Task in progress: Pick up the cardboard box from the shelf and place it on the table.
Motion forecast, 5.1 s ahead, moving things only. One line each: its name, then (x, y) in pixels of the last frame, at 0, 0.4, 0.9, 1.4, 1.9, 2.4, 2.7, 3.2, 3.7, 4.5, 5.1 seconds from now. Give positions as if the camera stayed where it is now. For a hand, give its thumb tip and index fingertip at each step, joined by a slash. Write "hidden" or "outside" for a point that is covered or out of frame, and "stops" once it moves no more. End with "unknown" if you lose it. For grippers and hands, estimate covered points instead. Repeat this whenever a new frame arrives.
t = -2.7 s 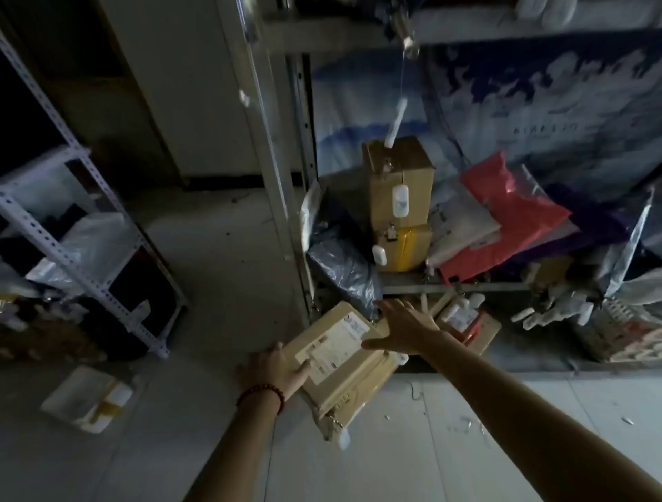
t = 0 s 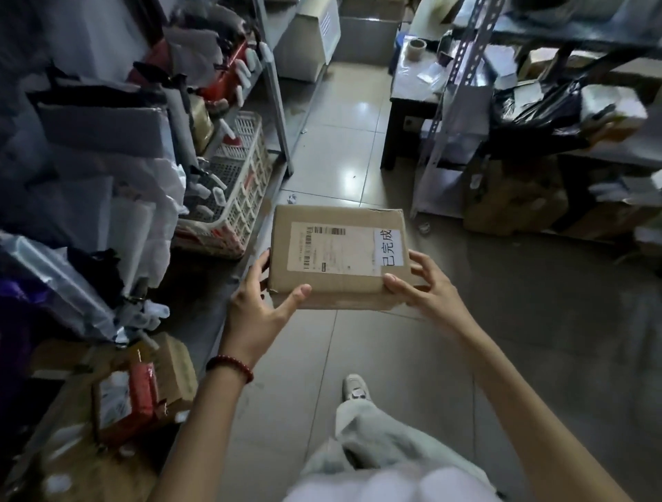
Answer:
cardboard box with white label: (339, 256) (339, 156) (345, 50) outside outside outside outside outside outside outside outside
left hand: (307, 286)/(271, 245) (316, 169)/(285, 140) (323, 44)/(302, 32) outside outside outside outside outside outside outside outside
right hand: (387, 275)/(399, 247) (380, 160)/(387, 142) (371, 47)/(387, 29) outside outside outside outside outside outside outside outside

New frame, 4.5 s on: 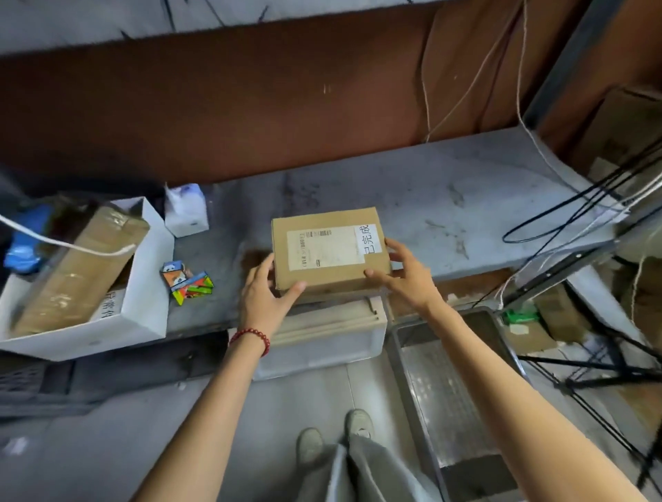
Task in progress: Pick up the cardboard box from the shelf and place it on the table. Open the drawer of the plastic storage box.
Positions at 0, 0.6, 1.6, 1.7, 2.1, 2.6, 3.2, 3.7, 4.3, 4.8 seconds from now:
cardboard box with white label: (330, 252) (315, 245) (315, 251) (315, 251) (315, 251) (315, 251) hidden hidden hidden hidden
left hand: (304, 284)/(275, 253) (287, 279)/(280, 264) (238, 372)/(235, 356) (236, 376)/(233, 358) (253, 394)/(247, 377) (294, 389)/(288, 376) (296, 388)/(291, 375) (300, 394)/(294, 379) (306, 385)/(292, 369) (304, 409)/(294, 394)
right hand: (366, 271)/(381, 240) (344, 266)/(357, 237) (315, 355)/(328, 335) (314, 359)/(328, 339) (324, 361)/(331, 343) (341, 375)/(342, 360) (341, 385)/(342, 370) (335, 388)/(339, 366) (332, 381)/(340, 361) (342, 404)/(344, 385)

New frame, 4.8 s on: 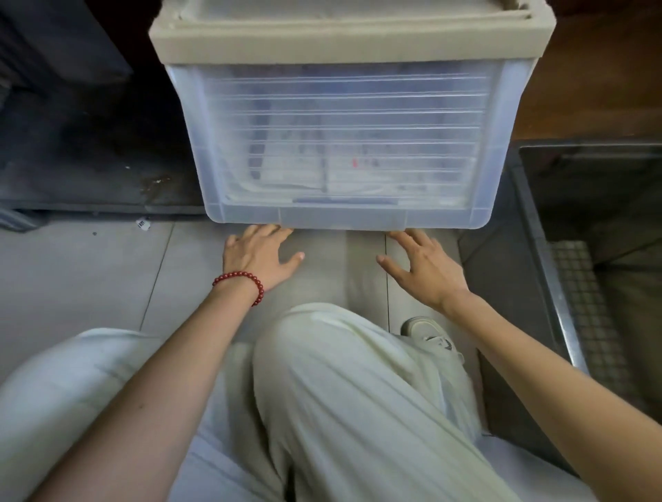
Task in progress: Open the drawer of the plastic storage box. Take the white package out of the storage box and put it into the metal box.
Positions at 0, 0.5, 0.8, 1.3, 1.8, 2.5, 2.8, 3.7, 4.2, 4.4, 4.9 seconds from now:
translucent storage box door: (349, 145) (349, 145) (349, 145) (345, 95) (344, 76) stops
white padded mailer with red-marked label: hidden hidden (369, 162) (369, 162) (369, 162) (369, 162) (369, 162) (361, 154) (353, 176) (356, 174) (378, 193)
left hand: (303, 248)/(290, 223) (285, 268)/(274, 243) (276, 225)/(266, 204) (288, 164)/(271, 142) (294, 109)/(276, 83) (340, 184)/(320, 157) (340, 173)/(319, 151) (336, 165)/(306, 143) (335, 196)/(289, 157) (337, 194)/(306, 167) (308, 211)/(289, 176)
right hand: (380, 252)/(389, 228) (395, 267)/(398, 237) (404, 213)/(410, 195) (390, 151)/(411, 140) (383, 103)/(406, 85) (407, 195)/(428, 172) (411, 174)/(435, 152) (386, 156)/(420, 150) (377, 187)/(403, 177) (394, 191)/(425, 169) (450, 184)/(457, 176)

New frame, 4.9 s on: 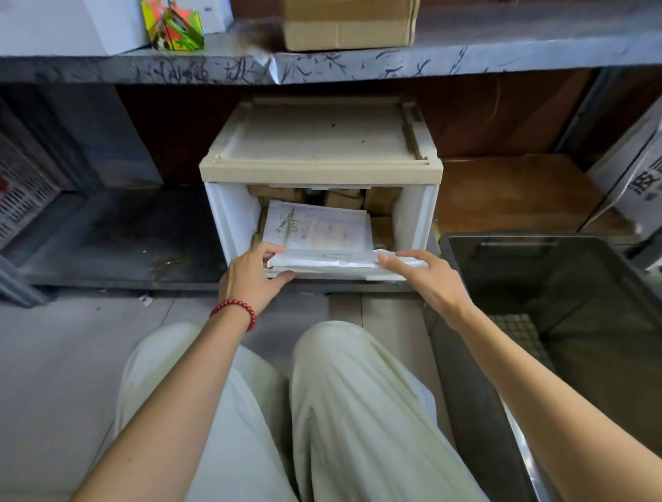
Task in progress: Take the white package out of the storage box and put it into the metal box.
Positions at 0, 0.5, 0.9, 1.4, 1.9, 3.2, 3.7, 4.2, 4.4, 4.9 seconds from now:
white padded mailer with red-marked label: (343, 262) (343, 270) (383, 272) (546, 281) (521, 333) (490, 328) stops
left hand: (294, 271)/(281, 249) (296, 243)/(286, 240) (338, 225)/(335, 223) (505, 260)/(489, 223) (491, 276)/(488, 253) (452, 278)/(443, 256) (363, 259)/(352, 235) (307, 249)/(290, 222) (306, 249)/(288, 223) (314, 249)/(295, 225)
right hand: (383, 252)/(394, 251) (381, 267)/(400, 252) (420, 259)/(445, 243) (582, 295)/(605, 301) (552, 353)/(571, 365) (509, 328)/(525, 334) (443, 267)/(460, 248) (365, 263)/(380, 242) (356, 256)/(372, 236) (341, 254)/(362, 238)

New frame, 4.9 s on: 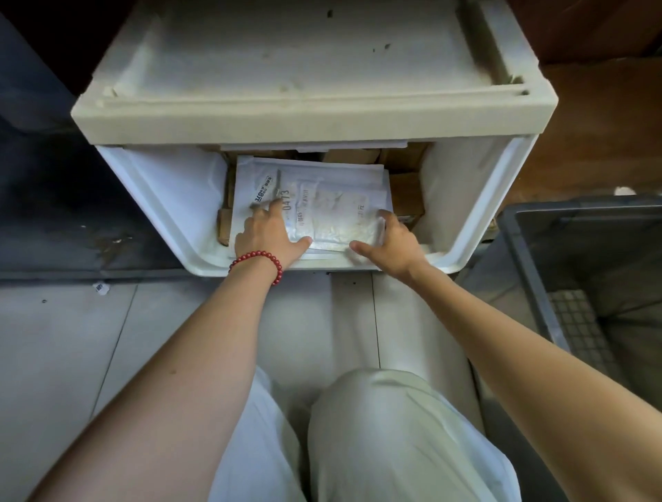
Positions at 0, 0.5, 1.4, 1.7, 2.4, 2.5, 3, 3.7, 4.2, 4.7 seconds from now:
small white padded mailer: (329, 214) (332, 233) (353, 303) (382, 308) outside outside (584, 333) (533, 338) (570, 353) hidden
left hand: (309, 236)/(277, 196) (300, 262)/(275, 207) (286, 281)/(266, 273) (317, 265)/(299, 237) (607, 295)/(599, 235) (613, 307)/(608, 254) (593, 283)/(582, 246) (584, 277)/(575, 232) (555, 287)/(521, 247) (344, 258)/(317, 218)
right hand: (350, 242)/(379, 211) (354, 271)/(387, 215) (428, 283)/(429, 282) (436, 288)/(474, 239) outside outside (607, 359)/(630, 350) (513, 355)/(529, 337) (582, 319)/(589, 301) (476, 263)/(481, 223)

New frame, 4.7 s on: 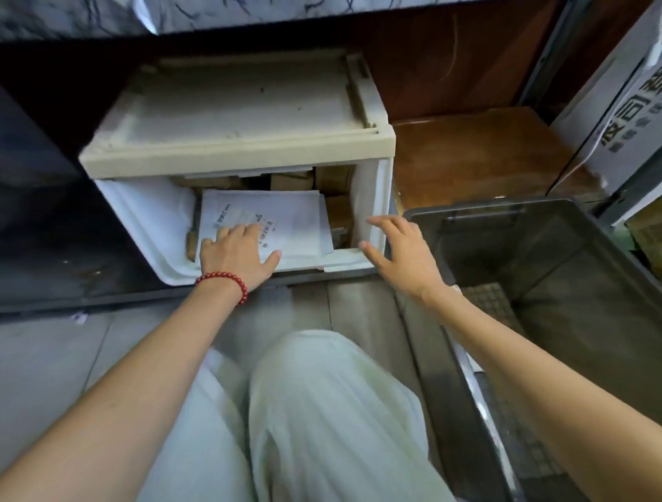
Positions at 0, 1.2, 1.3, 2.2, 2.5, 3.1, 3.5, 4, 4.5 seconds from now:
large white padded mailer: (261, 223) (260, 223) (260, 222) (281, 254) (285, 261) (348, 248) (467, 263) (554, 304) (522, 322)
left hand: (277, 248)/(258, 224) (237, 242)/(202, 218) (238, 237)/(205, 217) (202, 249)/(189, 243) (201, 241)/(194, 234) (292, 244)/(259, 204) (429, 230)/(399, 185) (521, 271)/(509, 225) (496, 276)/(486, 242)
right hand: (362, 240)/(368, 216) (287, 236)/(322, 222) (288, 241)/(321, 222) (359, 248)/(361, 250) (362, 246)/(362, 244) (428, 231)/(424, 234) (549, 268)/(548, 270) (615, 339)/(618, 344) (579, 354)/(587, 363)

